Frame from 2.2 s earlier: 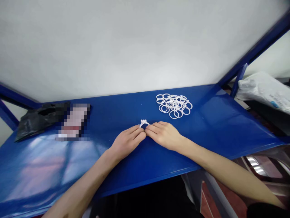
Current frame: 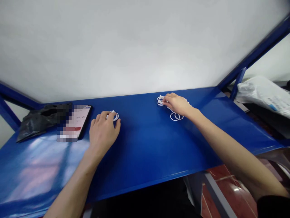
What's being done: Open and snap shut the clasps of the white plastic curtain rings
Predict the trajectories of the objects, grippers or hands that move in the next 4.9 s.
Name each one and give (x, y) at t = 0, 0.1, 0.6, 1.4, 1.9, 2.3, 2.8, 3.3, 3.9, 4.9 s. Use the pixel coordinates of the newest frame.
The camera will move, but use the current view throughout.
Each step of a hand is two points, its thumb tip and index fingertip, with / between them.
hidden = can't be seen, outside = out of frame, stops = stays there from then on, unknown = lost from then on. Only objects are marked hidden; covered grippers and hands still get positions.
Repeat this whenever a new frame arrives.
small stack of white curtain rings: (162, 101) (162, 102) (152, 121) (150, 126) (147, 126) (148, 127) (146, 126) (131, 115) (110, 114) (116, 114)
left hand: (119, 119)/(116, 114) (122, 119)/(121, 116) (141, 131)/(143, 127) (147, 135)/(150, 134) (146, 133)/(147, 135) (147, 133)/(143, 138) (145, 130)/(145, 134) (128, 121)/(134, 117) (114, 120)/(112, 121) (118, 119)/(116, 118)
right hand: (164, 103)/(163, 104) (162, 105)/(162, 106) (153, 125)/(153, 125) (151, 132)/(152, 134) (150, 132)/(150, 132) (150, 132)/(150, 133) (152, 130)/(151, 133) (158, 122)/(155, 117) (165, 120)/(164, 120) (163, 123)/(162, 123)

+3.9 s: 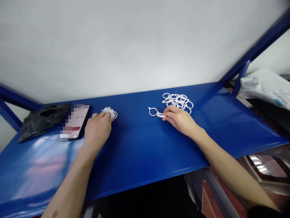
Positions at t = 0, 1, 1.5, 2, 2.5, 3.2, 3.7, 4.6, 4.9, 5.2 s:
small stack of white curtain rings: (108, 113) (114, 113) (114, 115) (112, 114) (113, 115) (109, 116) (109, 116) hidden hidden hidden
white plastic curtain ring: (153, 112) (153, 112) (153, 112) (153, 112) (153, 112) (150, 114) (140, 125) hidden hidden hidden
white plastic curtain ring: (161, 115) (160, 117) (161, 116) (174, 112) (173, 114) (151, 112) (142, 124) hidden hidden hidden
small stack of white curtain rings: hidden hidden hidden hidden hidden hidden hidden (179, 114) (169, 114) (162, 116)
left hand: (112, 119)/(111, 120) (116, 118)/(114, 117) (114, 116)/(111, 115) (113, 115)/(106, 117) (121, 119)/(122, 112) (136, 126)/(139, 121) (140, 130)/(142, 134) (126, 119)/(126, 119) (135, 126)/(137, 126) (137, 128)/(139, 127)
right hand: (164, 118)/(163, 118) (162, 121)/(161, 121) (162, 120)/(162, 121) (172, 110)/(170, 110) (175, 119)/(174, 120) (153, 117)/(153, 118) (147, 129)/(148, 132) (177, 117)/(178, 117) (169, 118)/(170, 120) (163, 120)/(163, 122)

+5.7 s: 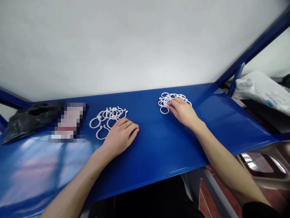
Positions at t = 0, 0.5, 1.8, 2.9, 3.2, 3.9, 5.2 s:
small stack of white curtain rings: (169, 106) (165, 109) (146, 129) (145, 126) (143, 125) (127, 116) (114, 116)
white plastic curtain ring: hidden hidden (148, 119) (148, 119) (148, 119) (148, 119) (156, 114)
left hand: (138, 129)/(139, 128) (139, 130)/(139, 128) (140, 126)/(144, 122) (145, 135)/(145, 138) (142, 133)/(144, 138) (126, 122)/(132, 120) (120, 119)/(117, 121)
right hand: (168, 106)/(167, 107) (165, 114)/(165, 115) (150, 133)/(146, 133) (149, 132)/(148, 134) (148, 132)/(147, 134) (147, 126)/(140, 119) (156, 119)/(156, 119)

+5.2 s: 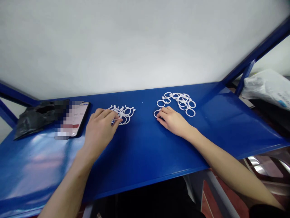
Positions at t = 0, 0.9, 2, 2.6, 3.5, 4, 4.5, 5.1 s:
white plastic curtain ring: (158, 114) (161, 104) hidden hidden hidden hidden hidden hidden
small stack of white curtain rings: hidden hidden (167, 99) (152, 116) (146, 132) stops
white plastic curtain ring: hidden hidden hidden (154, 110) (143, 115) (156, 109) stops
left hand: (122, 118)/(119, 120) (126, 119)/(119, 105) (132, 120)/(129, 106) (141, 127)/(143, 119) (141, 118)/(143, 118) (141, 138)/(152, 127) (139, 128)/(143, 132) (140, 128)/(143, 131)
right hand: (158, 119)/(158, 119) (162, 108)/(160, 108) (167, 103)/(166, 104) (153, 121)/(153, 121) (151, 136)/(151, 137) (153, 136)/(151, 138) (150, 140)/(150, 139) (151, 138)/(151, 138)

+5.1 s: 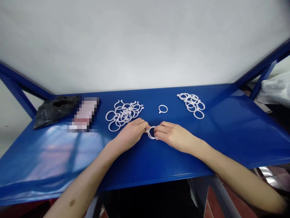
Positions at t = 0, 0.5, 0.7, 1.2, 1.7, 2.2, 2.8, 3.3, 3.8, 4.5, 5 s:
small stack of white curtain rings: (153, 133) (153, 131) (153, 131) (153, 129) (152, 125) (125, 105) (120, 103) (109, 104) (108, 112) stops
small stack of white curtain rings: hidden hidden hidden hidden hidden hidden (194, 113) (190, 108) (183, 103) (149, 128) (150, 127)
left hand: (146, 127)/(149, 131) (147, 126)/(151, 129) (148, 127)/(152, 125) (152, 134)/(150, 140) (148, 130)/(150, 137) (131, 113)/(133, 110) (121, 106)/(124, 105) (107, 106)/(111, 103) (103, 109)/(110, 105) (150, 134)/(154, 115) (147, 119)/(147, 121)
right hand: (156, 137)/(157, 138) (158, 136)/(157, 138) (156, 136)/(156, 137) (157, 133)/(157, 135) (159, 129)/(158, 135) (183, 106)/(185, 103) (193, 116)/(192, 116) (189, 111)/(189, 111) (180, 105)/(180, 105) (158, 133)/(154, 134) (155, 133)/(152, 131)

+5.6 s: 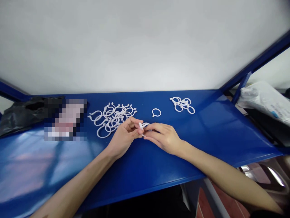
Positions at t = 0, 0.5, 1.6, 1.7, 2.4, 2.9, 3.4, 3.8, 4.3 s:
white plastic curtain ring: (156, 113) (156, 113) (156, 113) (158, 112) (151, 128) (147, 128) (146, 128) (141, 120) (111, 109)
small stack of white curtain rings: (145, 129) (143, 129) (141, 126) (140, 125) (150, 130) (147, 130) (146, 129) (141, 121) (111, 110)
left hand: (144, 129)/(141, 124) (142, 129)/(138, 125) (137, 131)/(144, 132) (138, 131)/(144, 130) (148, 135)/(149, 136) (144, 134)/(145, 139) (144, 132)/(143, 137) (139, 127)/(139, 130) (116, 114)/(107, 123)
right hand: (146, 137)/(145, 136) (145, 138)/(144, 135) (158, 119)/(155, 113) (162, 117)/(158, 114) (158, 125)/(153, 123) (148, 134)/(150, 134) (149, 133)/(149, 135) (151, 129)/(146, 125) (185, 108)/(183, 107)

